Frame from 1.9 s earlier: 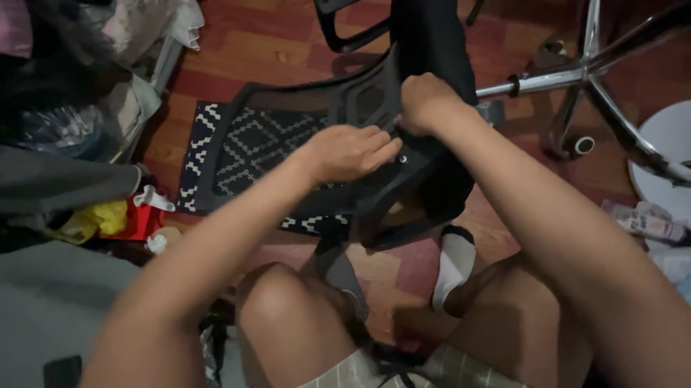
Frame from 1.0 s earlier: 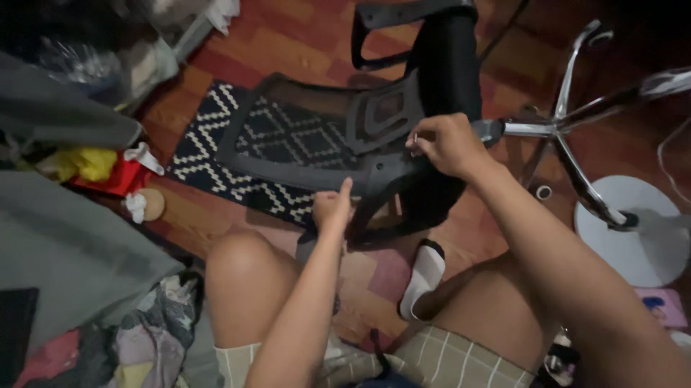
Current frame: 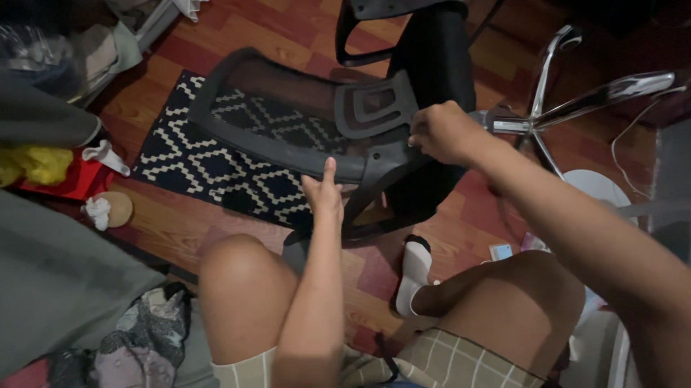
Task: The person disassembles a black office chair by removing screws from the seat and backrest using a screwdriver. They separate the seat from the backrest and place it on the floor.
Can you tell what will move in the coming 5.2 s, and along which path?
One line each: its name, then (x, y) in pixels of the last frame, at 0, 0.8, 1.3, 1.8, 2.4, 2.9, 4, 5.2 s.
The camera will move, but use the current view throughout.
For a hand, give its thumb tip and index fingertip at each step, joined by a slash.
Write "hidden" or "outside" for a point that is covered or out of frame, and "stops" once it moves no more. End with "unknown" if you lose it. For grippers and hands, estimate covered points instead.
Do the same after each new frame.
black office chair seat with chrome base: (441, 86) (445, 83) (447, 76) (451, 77) (449, 77) (444, 80) (456, 90) (444, 85)
left hand: (331, 161)/(317, 156) (333, 163)/(319, 156) (335, 163)/(320, 156) (349, 159)/(353, 158) (355, 164)/(352, 158) (351, 164)/(348, 157) (356, 165)/(354, 158) (352, 165)/(351, 162)
right hand: (412, 140)/(416, 137) (426, 136)/(436, 154) (422, 133)/(435, 143) (424, 125)/(443, 139) (428, 131)/(433, 144) (421, 134)/(433, 148) (430, 141)/(445, 150) (438, 136)/(425, 141)

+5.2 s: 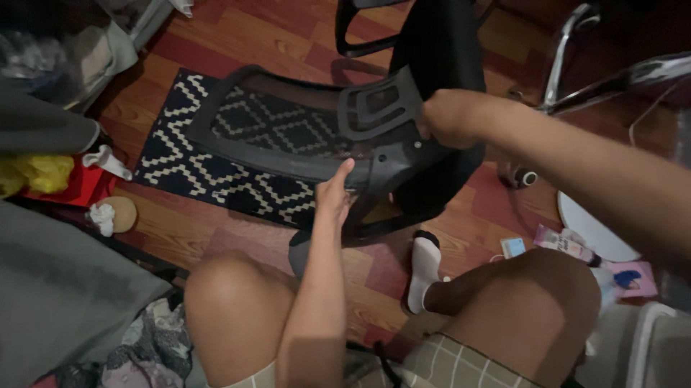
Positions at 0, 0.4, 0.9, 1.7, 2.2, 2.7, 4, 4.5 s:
black mesh chair backrest: (302, 124) (312, 121) (310, 122) (303, 125) (313, 119) (291, 99) (275, 65) (249, 70)
black office chair seat with chrome base: (445, 73) (449, 82) (447, 83) (447, 84) (455, 89) (474, 94) (439, 119) (439, 119)
small metal hex key screwdriver: hidden hidden hidden hidden hidden hidden (290, 156) (308, 152)
left hand: (350, 162)/(349, 159) (352, 159)/(346, 149) (349, 160)/(346, 152) (345, 153)/(334, 144) (336, 153)/(325, 146) (300, 136)/(288, 121) (267, 137)/(253, 127) (243, 109)/(222, 95)
right hand: (439, 130)/(426, 135) (427, 142)/(421, 133) (418, 146)/(423, 131) (425, 151)/(422, 147) (423, 149)/(427, 139) (422, 144)/(422, 139) (291, 166)/(287, 158) (305, 152)/(304, 149)

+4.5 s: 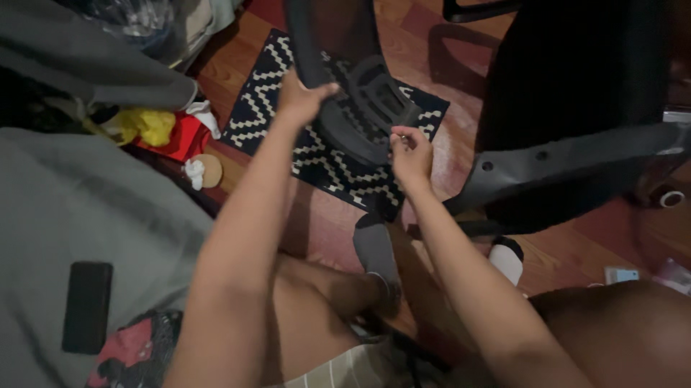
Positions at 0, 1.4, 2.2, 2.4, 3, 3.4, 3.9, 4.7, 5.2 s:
black mesh chair backrest: (345, 65) (311, 57) (320, 63) stops
black office chair seat with chrome base: (578, 92) (578, 92) (578, 92) (578, 92) (578, 92) (578, 92) (578, 92) (551, 139) (553, 137)
small metal hex key screwdriver: (397, 138) hidden hidden hidden hidden hidden hidden (454, 231) (446, 231)
left hand: (336, 88)/(317, 71) (283, 81)/(268, 79) (281, 130)/(271, 102) (276, 142)/(265, 114) (298, 155)/(293, 122) (353, 177)/(354, 144) (448, 223)/(431, 173) (460, 134)/(459, 103) (461, 139)/(456, 102)
right hand: (394, 137)/(393, 134) (344, 90)/(352, 92) (348, 129)/(345, 126) (305, 135)/(304, 132) (350, 156)/(344, 142) (357, 197)/(351, 176) (417, 238)/(414, 231) (449, 229)/(453, 222) (433, 218)/(439, 214)

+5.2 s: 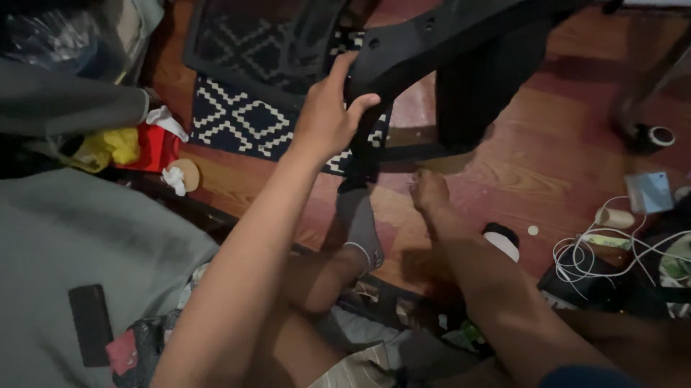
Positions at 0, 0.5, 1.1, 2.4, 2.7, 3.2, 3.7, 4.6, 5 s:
black office chair seat with chrome base: (491, 59) (472, 37) (450, 12) (451, 28) (452, 28) (458, 22) (441, 29) (424, 27) (427, 29)
small metal hex key screwdriver: (425, 197) (417, 199) (564, 70) hidden hidden hidden hidden hidden hidden
left hand: (377, 96)/(354, 51) (380, 98)/(366, 39) (451, 89)/(440, 20) (456, 97)/(456, 41) (462, 98)/(459, 38) (460, 84)/(456, 29) (478, 100)/(488, 23) (499, 79)/(480, 17) (491, 85)/(476, 31)
right hand: (408, 186)/(416, 179) (412, 181)/(415, 185) (580, 54)/(557, 62) (538, 46)/(524, 64) (540, 34)/(528, 58) (538, 30)/(535, 51) (510, 53)/(502, 61) (473, 88)/(469, 74) (496, 72)/(481, 75)

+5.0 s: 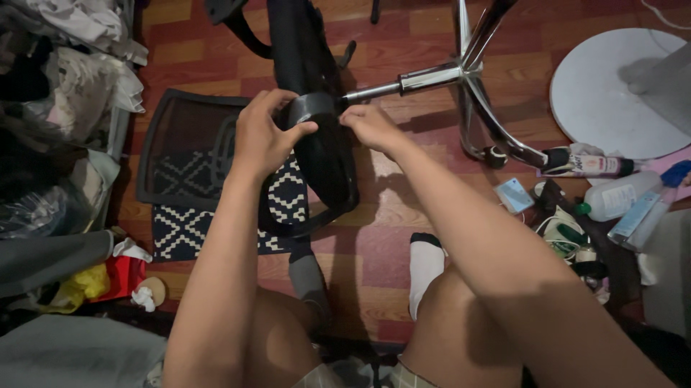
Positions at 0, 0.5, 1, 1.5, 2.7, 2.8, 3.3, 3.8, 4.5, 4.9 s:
black office chair seat with chrome base: (311, 102) (309, 104) (303, 102) (300, 95) (286, 99) (285, 99) (286, 99) (281, 93) (288, 93) (290, 94)
small metal hex key screwdriver: hidden hidden (346, 106) (356, 106) (374, 115) (367, 117) (358, 118) (316, 123) (316, 125) (312, 128)
left hand: (316, 128)/(294, 102) (316, 128)/(296, 100) (317, 125)/(289, 96) (330, 113)/(283, 89) (302, 112)/(268, 85) (298, 113)/(263, 85) (283, 118)/(251, 86) (284, 122)/(251, 93) (286, 117)/(260, 86) (284, 119)/(260, 87)
right hand: (345, 119)/(340, 123) (342, 102)/(338, 117) (343, 95)/(351, 118) (341, 104)/(344, 110) (367, 123)/(366, 116) (360, 128)/(359, 120) (355, 123)/(353, 120) (325, 113)/(327, 112) (325, 125)/(320, 121) (320, 129)/(314, 124)

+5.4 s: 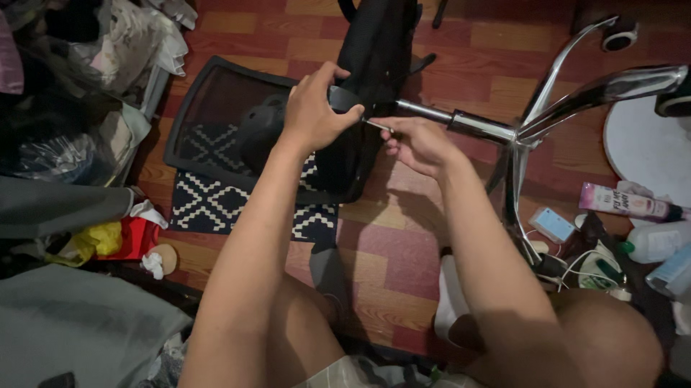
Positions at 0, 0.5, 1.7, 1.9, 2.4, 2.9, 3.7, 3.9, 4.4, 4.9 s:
right hand: (390, 123)/(373, 125) (384, 130)/(388, 141) (388, 130)/(392, 127) (387, 117)/(388, 129) (385, 124)/(391, 132) (385, 130)/(387, 135) (387, 119)/(387, 135) (392, 120)/(388, 130) (386, 130)/(392, 122) (386, 128)/(381, 133)

